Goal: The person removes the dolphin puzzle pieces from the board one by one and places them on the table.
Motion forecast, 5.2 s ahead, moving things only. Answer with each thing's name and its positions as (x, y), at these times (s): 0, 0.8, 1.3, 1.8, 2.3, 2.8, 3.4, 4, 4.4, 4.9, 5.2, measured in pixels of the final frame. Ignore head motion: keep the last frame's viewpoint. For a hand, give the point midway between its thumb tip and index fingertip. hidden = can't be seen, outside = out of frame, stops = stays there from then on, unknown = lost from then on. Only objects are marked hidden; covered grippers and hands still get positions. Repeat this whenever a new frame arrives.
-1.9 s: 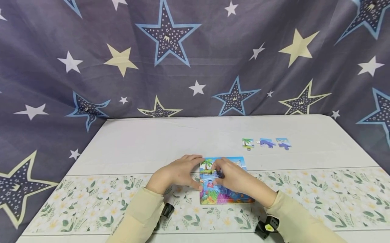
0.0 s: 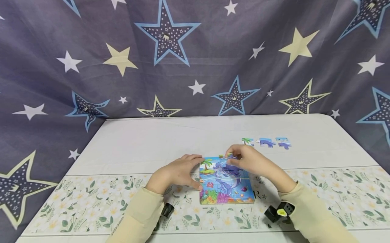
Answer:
jigsaw piece with island shore and water: (232, 157) (249, 145) (250, 150) (252, 154) stops
right hand: (223, 160) (245, 145) (247, 147) (249, 151) (248, 151) (245, 149) (231, 155) (221, 166) (218, 171) (217, 174) (217, 174)

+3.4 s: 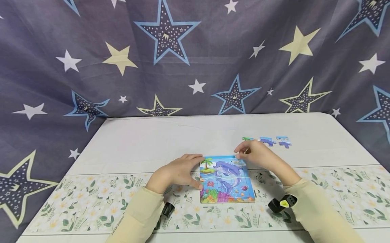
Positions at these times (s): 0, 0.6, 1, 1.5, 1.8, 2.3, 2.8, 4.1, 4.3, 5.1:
jigsaw piece with dolphin belly: (225, 177) (225, 177) (225, 177) (225, 177) (224, 176) (223, 175) (223, 174) (224, 173) (226, 171) (239, 160)
right hand: (232, 154) (221, 165) (218, 170) (218, 173) (218, 173) (218, 173) (218, 173) (218, 167) (220, 165) (233, 155)

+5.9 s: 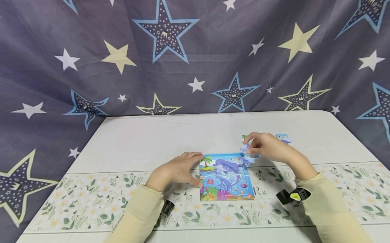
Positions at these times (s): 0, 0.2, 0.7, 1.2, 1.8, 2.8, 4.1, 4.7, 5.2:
jigsaw piece with dolphin belly: (247, 154) (250, 152) (257, 149) (264, 148) (269, 150) stops
right hand: (241, 148) (243, 147) (250, 144) (258, 142) (262, 143) (261, 145) (252, 145) (242, 150) (237, 154)

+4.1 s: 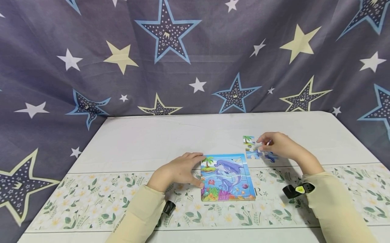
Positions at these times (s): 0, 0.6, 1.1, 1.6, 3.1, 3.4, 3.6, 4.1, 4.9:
right hand: (253, 146) (244, 150) (239, 154) (234, 159) (229, 173) stops

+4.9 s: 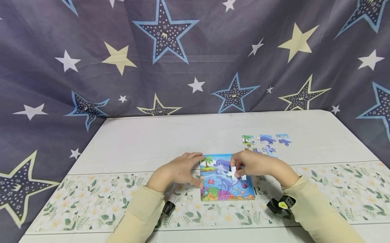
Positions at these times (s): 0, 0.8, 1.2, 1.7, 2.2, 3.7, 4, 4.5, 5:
blue jigsaw piece with dolphin tail: (237, 172) (243, 167) (249, 161) (259, 154) (267, 149) (287, 150) (288, 151) stops
right hand: (229, 172) (234, 165) (241, 160) (250, 153) (258, 148) (279, 148) (279, 148) (280, 147) (278, 144)

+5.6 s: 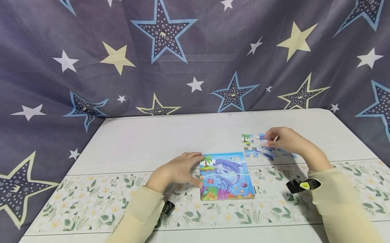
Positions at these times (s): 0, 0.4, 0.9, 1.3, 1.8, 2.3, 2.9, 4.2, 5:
right hand: (259, 142) (246, 144) (233, 149) (223, 156) (212, 169) (207, 179) (206, 185) stops

